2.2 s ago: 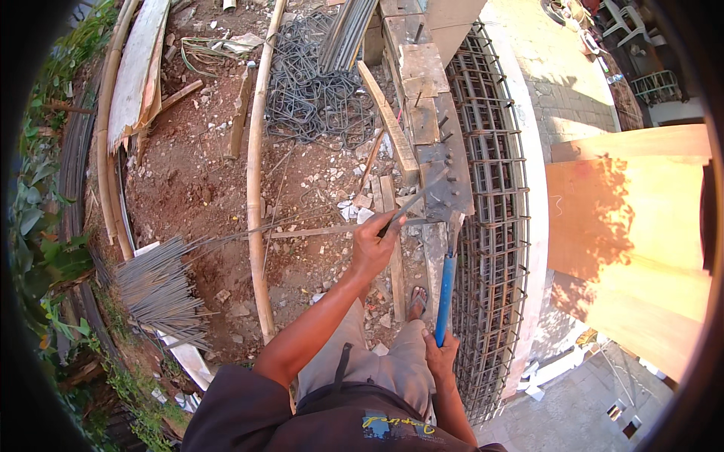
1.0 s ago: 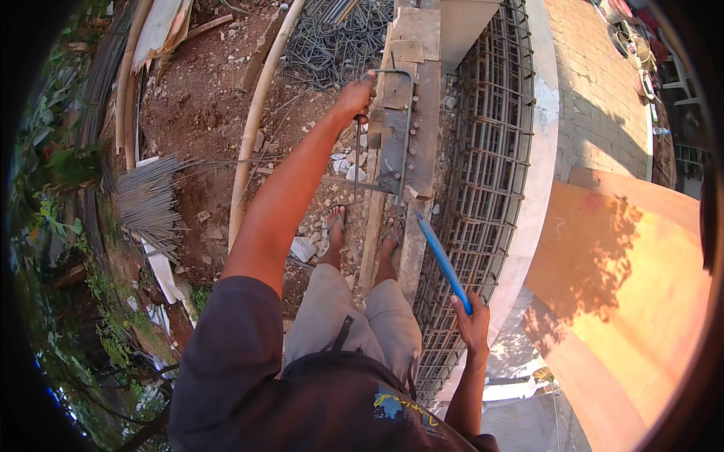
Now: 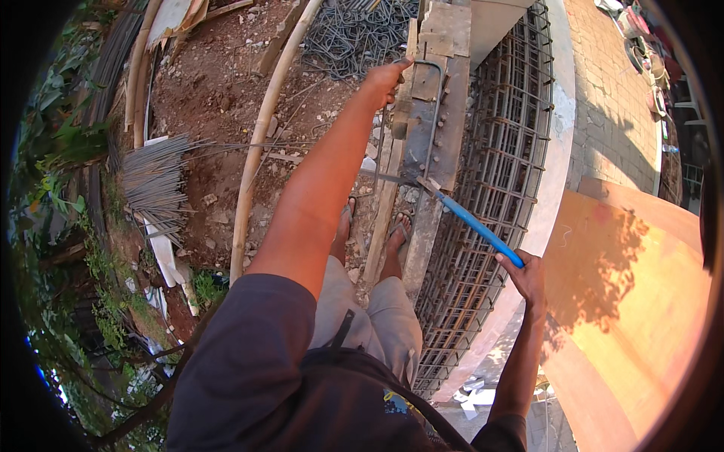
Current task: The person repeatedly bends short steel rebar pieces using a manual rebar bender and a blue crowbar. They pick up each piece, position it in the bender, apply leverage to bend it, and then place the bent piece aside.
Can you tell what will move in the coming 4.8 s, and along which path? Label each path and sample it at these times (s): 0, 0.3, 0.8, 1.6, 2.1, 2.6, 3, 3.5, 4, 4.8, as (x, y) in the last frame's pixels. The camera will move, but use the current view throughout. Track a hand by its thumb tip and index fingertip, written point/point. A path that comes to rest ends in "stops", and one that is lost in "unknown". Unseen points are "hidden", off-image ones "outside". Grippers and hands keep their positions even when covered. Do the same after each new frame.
blue bending crowbar: (475, 224) (474, 228) (469, 229) (426, 239) (414, 242) (361, 218) (374, 225) (360, 214) (375, 221) (437, 283)
grey rebar stirrup: (412, 119) (413, 119) (410, 115) (416, 118) (409, 118) (409, 114) (413, 116) (412, 113) (413, 114) (377, 142)
left hand: (414, 57)/(403, 78) (414, 58)/(406, 77) (418, 56)/(402, 64) (423, 59)/(397, 59) (420, 53)/(403, 59) (418, 53)/(399, 56) (419, 55)/(396, 58) (420, 54)/(401, 59) (420, 51)/(406, 61) (307, 123)/(331, 117)
right hand: (499, 259)/(507, 262) (495, 263)/(503, 266) (489, 261)/(502, 277) (420, 287)/(421, 303) (399, 294)/(405, 308) (319, 253)/(322, 270) (337, 263)/(339, 279) (318, 241)/(318, 258) (335, 261)/(336, 275) (385, 294)/(380, 310)

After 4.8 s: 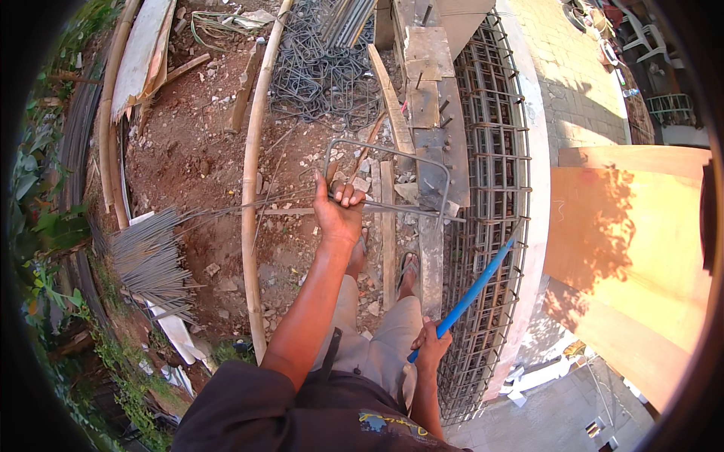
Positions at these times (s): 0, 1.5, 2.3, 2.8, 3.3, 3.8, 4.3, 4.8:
blue bending crowbar: (473, 293) (490, 230) (476, 241) (450, 262) (434, 264) (379, 255) (403, 263) (512, 191)
grey rebar stirrup: (388, 179) (386, 173) (382, 168) (389, 167) (382, 160) (385, 166) (386, 181) (399, 212)
left hand: (314, 174)/(336, 164) (366, 149)/(338, 147) (364, 146)/(343, 150) (370, 146)/(339, 142) (364, 143)/(334, 140) (362, 144)/(346, 147) (346, 169)/(342, 171) (346, 233)/(363, 228)
right hand: (428, 319)/(428, 334) (525, 253)/(535, 258) (497, 275)/(508, 289) (456, 303)/(460, 321) (433, 314)/(438, 322) (343, 300)/(351, 314) (375, 297)/(375, 310) (471, 239)/(484, 223)

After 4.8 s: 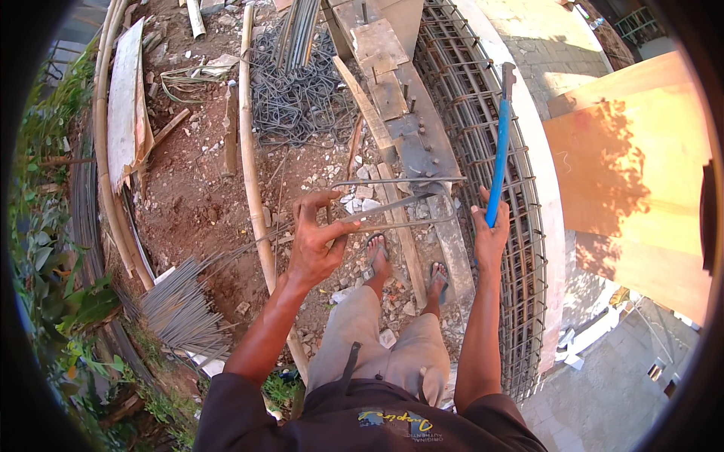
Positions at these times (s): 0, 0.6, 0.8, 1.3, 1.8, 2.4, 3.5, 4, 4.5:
blue bending crowbar: (501, 153) (481, 141) (473, 134) (468, 138) (486, 213) (495, 206) (452, 251) (434, 253) (406, 256)
grey rebar stirrup: (390, 203) (394, 159) (392, 138) (397, 138) (394, 138) (386, 143) (391, 136) (384, 132) (387, 141)
left hand: (345, 238)/(359, 228) (337, 155)/(352, 158) (341, 109)/(349, 94) (367, 87)/(370, 105) (365, 89)/(365, 106) (359, 89)/(356, 106) (362, 83)/(358, 98) (356, 81)/(351, 98) (357, 82)/(352, 102)
right hand: (475, 212)/(483, 193) (459, 202)/(463, 196) (448, 193)/(453, 189) (438, 199)/(444, 195) (505, 250)/(512, 261) (534, 220)/(546, 222) (464, 295)/(471, 313) (446, 310)/(454, 321) (399, 305)/(411, 317)

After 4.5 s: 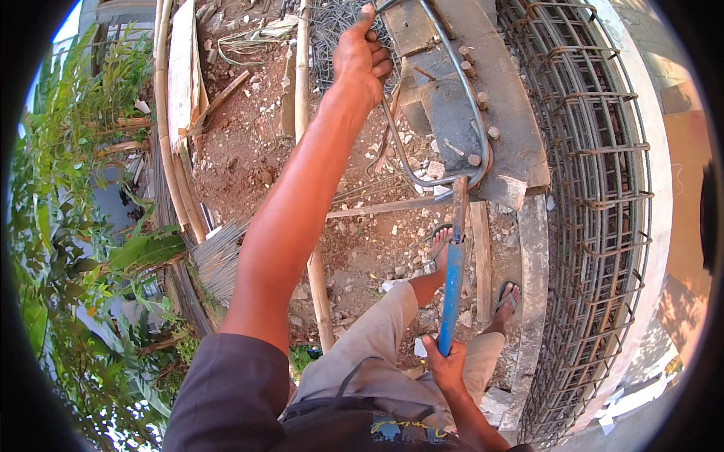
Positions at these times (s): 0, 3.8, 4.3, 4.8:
blue bending crowbar: (454, 273) hidden hidden (547, 300)
rusty rebar piece: hidden outside (254, 27) (278, 95)
left hand: (369, 6)/(367, 36) outside/(287, 12) (246, 114)/(266, 136) (308, 241)/(342, 284)

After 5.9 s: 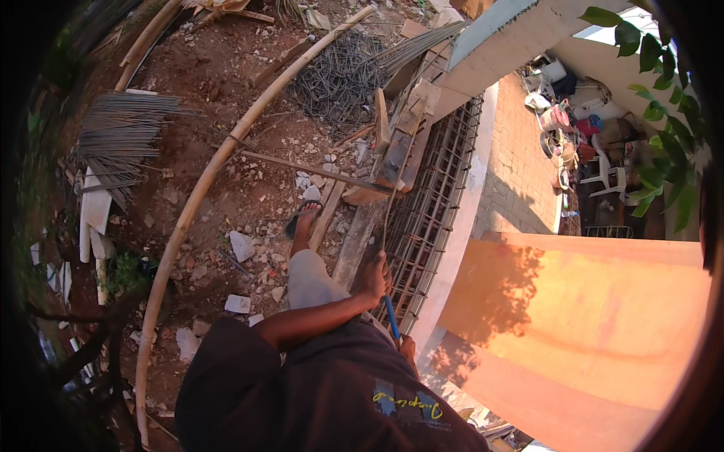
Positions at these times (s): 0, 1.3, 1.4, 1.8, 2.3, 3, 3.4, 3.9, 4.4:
blue bending crowbar: (390, 311) (385, 295) (387, 288) (415, 255) (416, 220) (411, 217) (412, 221) (376, 240) (376, 231)
rusty rebar piece: (394, 194) (392, 179) (391, 172) (392, 177) (388, 174) (385, 168) (386, 172) (391, 176) (388, 170)
left hand: (379, 250)/(382, 272) (384, 244)/(382, 257) (383, 244)/(381, 258) (380, 250)/(378, 263) (379, 247)/(375, 260) (371, 244)/(369, 260) (367, 241)/(365, 264) (324, 213)/(299, 228) (325, 207)/(307, 227)
right hand: (391, 332)/(396, 334) (382, 332)/(389, 337) (384, 326)/(389, 333) (409, 293)/(406, 301) (440, 243)/(442, 255) (432, 239)/(436, 253) (432, 242)/(436, 259) (372, 264)/(367, 281) (374, 262)/(371, 281)

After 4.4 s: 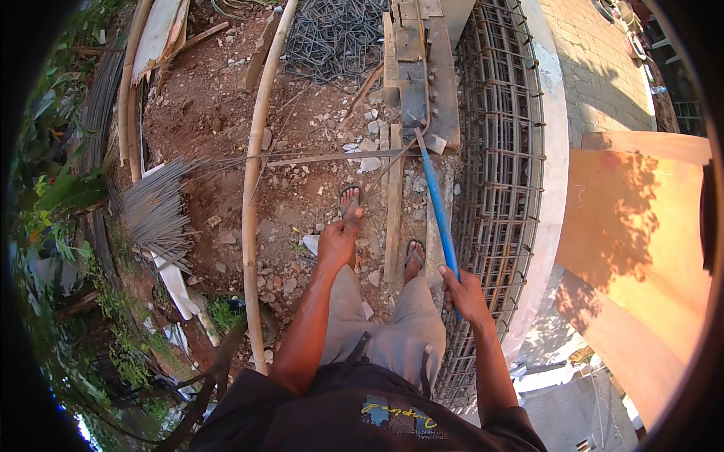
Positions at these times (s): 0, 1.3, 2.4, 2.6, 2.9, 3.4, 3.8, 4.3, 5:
blue bending crowbar: (440, 217) (415, 230) (544, 260) (485, 207) (529, 209) (489, 189) (468, 184) (484, 190) (491, 178)
rusty rebar piece: (428, 122) (400, 141) (418, 33) outside (381, 32) (433, 66) (417, 87) (426, 92) (422, 88)
left hand: (358, 213)/(350, 241) (338, 153)/(320, 150) (373, 171)/(396, 205) (376, 160)/(387, 172) (231, 109)/(230, 68) (357, 69)/(340, 83) (344, 93)/(326, 107) (347, 90)/(330, 101) (343, 89)/(326, 96)
right hand: (444, 267)/(447, 288) (377, 277)/(379, 288) (457, 300)/(481, 271) (406, 263)/(426, 243) (434, 267)/(437, 272) (455, 206)/(452, 216) (445, 209)/(448, 216) (469, 243)/(471, 236) (543, 199)/(548, 199)

